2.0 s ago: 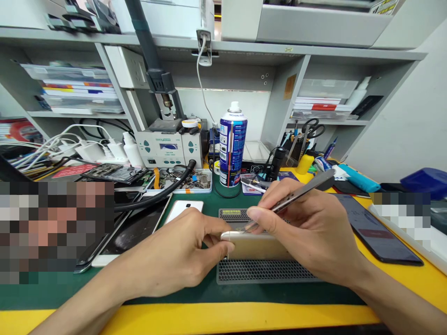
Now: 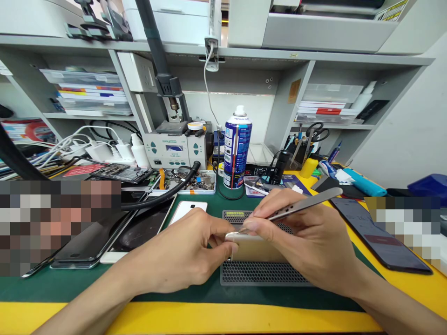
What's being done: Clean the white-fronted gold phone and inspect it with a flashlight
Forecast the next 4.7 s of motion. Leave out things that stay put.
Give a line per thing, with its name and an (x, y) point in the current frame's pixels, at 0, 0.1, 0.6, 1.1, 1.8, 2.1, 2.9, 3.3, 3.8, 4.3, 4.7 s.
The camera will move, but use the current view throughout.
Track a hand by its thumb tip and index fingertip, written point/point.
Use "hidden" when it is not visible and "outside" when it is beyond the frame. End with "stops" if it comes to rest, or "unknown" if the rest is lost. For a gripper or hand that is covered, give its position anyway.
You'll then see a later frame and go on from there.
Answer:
metal tweezers: (292, 208) (292, 208) (290, 206) (294, 204) (295, 202) (295, 202) (293, 203) (292, 205) (290, 209) (292, 207) (295, 198)
left hand: (227, 244)/(212, 259) (227, 244)/(216, 263) (229, 246)/(232, 264) (235, 243)/(221, 265) (235, 244)/(212, 262) (235, 245)/(217, 265) (234, 244)/(215, 263) (234, 243)/(218, 263) (228, 244)/(214, 261) (231, 243)/(220, 264) (237, 245)/(216, 262)
right hand: (250, 223)/(258, 230) (251, 223)/(259, 230) (252, 217)/(261, 227) (258, 214)/(266, 221) (259, 213)/(269, 223) (260, 212)/(269, 224) (257, 215)/(266, 223) (255, 216)/(265, 223) (250, 223)/(257, 229) (251, 219)/(260, 228) (259, 204)/(269, 213)

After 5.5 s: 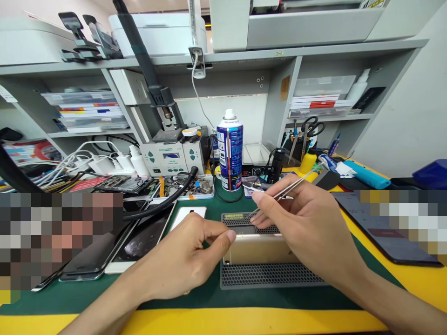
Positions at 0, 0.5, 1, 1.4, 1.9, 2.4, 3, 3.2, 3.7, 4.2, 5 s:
gold phone: (261, 249) (262, 251) (270, 251) (268, 249) (267, 248) (262, 233) (245, 225) stops
metal tweezers: (283, 193) (281, 192) (285, 183) (279, 183) (277, 184) (278, 179) (309, 175) (302, 204) (292, 217) (295, 227) (300, 222)
left hand: (236, 233)/(207, 253) (232, 234)/(207, 255) (246, 244)/(225, 263) (239, 233)/(211, 253) (228, 251)/(230, 261) (236, 224)/(240, 216) (220, 199)/(225, 194) (220, 203)/(229, 194) (226, 213)/(236, 193) (225, 214)/(237, 195) (232, 219)/(238, 191)
right hand: (252, 194)/(264, 205) (251, 196)/(257, 203) (259, 179)/(266, 188) (255, 182)/(262, 192) (251, 184)/(257, 193) (254, 179)/(260, 186) (274, 171)/(277, 176) (263, 198)/(263, 200) (251, 212)/(253, 213) (251, 218)/(250, 218) (253, 214)/(250, 212)

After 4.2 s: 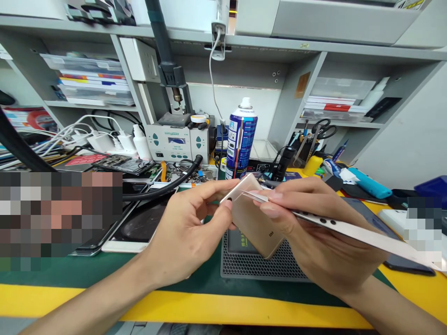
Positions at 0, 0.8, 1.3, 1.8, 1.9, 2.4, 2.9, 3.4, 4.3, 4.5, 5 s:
metal tweezers: (321, 221) (330, 216) (330, 210) (330, 232) (333, 234) (334, 237) (347, 231) (344, 231) (342, 227) (340, 227) (335, 228)
left hand: (239, 203)/(250, 185) (246, 208)/(254, 181) (243, 202)/(256, 181) (239, 197)/(254, 178) (241, 198)/(256, 178) (244, 200)/(257, 174) (246, 207)/(259, 178) (244, 205)/(258, 186) (244, 205)/(254, 198) (243, 205)/(253, 202) (244, 206)/(262, 182)
right hand: (267, 209)/(272, 207) (271, 204)/(275, 200) (271, 201)/(273, 195) (268, 207)/(271, 201) (268, 205)/(273, 201) (271, 204)/(269, 202) (276, 200)/(278, 197) (277, 201)/(276, 198) (275, 199)/(277, 197) (273, 199)/(277, 195) (269, 206)/(271, 198)

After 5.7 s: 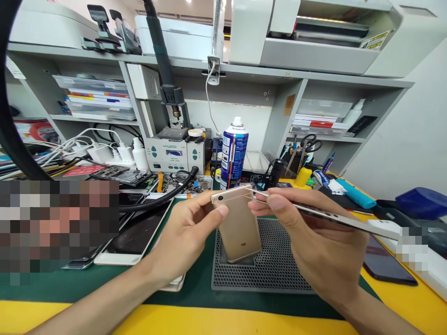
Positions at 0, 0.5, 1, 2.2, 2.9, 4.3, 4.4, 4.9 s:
metal tweezers: (318, 212) (313, 223) (302, 247) (306, 251) (305, 248) (300, 252) (301, 252) (304, 249)
left hand: (231, 206)/(240, 198) (229, 206)/(239, 199) (232, 208)/(243, 195) (235, 213)/(245, 192) (234, 213)/(244, 190) (235, 218)/(251, 198) (235, 218)/(252, 198) (236, 220)/(254, 202)
right hand: (268, 204)/(270, 195) (268, 205)/(263, 195) (258, 219)/(247, 217) (259, 217)/(246, 218) (258, 216)/(251, 218) (263, 218)/(249, 218) stops

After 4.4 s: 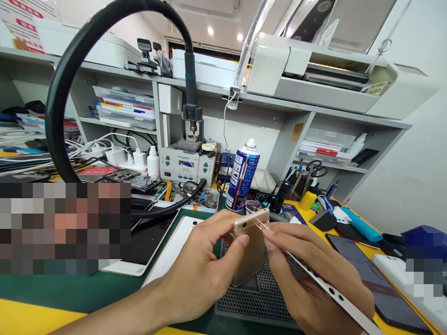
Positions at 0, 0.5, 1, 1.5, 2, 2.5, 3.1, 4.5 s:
metal tweezers: (318, 280) (320, 277) (324, 275) (333, 257) (330, 251) (331, 258) (328, 260) (332, 266)
left hand: (250, 238)/(266, 219) (250, 240)/(268, 224) (249, 238)/(264, 231) (245, 224)/(249, 223) (247, 230)/(255, 223) (248, 235)/(263, 223) stops
right hand: (278, 243)/(266, 241) (278, 243)/(266, 242) (277, 239)/(274, 240) (280, 229)/(281, 227) (274, 226)/(274, 227) (272, 228)/(273, 230) (273, 230)/(272, 233) (273, 234)/(271, 238)

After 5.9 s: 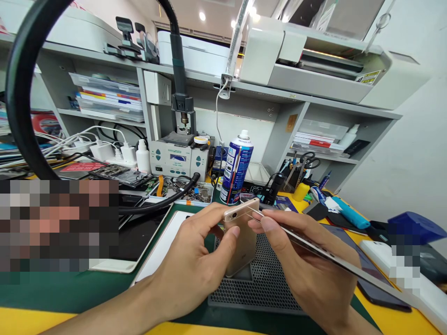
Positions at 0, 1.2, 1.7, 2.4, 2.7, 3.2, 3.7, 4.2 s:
metal tweezers: (321, 252) (299, 264) (299, 262) (307, 263) (306, 262) (306, 259) (310, 246) (310, 255)
left hand: (238, 229)/(254, 218) (238, 226)/(252, 209) (238, 226)/(252, 210) (238, 226)/(251, 211) (239, 227)/(251, 208) (238, 228)/(251, 210) (237, 220)/(244, 218) (239, 222)/(248, 214)
right hand: (265, 228)/(263, 218) (257, 238)/(257, 231) (257, 239)/(255, 236) (258, 237)/(258, 235) (259, 236)/(257, 235) (258, 230)/(259, 221) (263, 221)/(261, 218) (259, 226)/(255, 228)

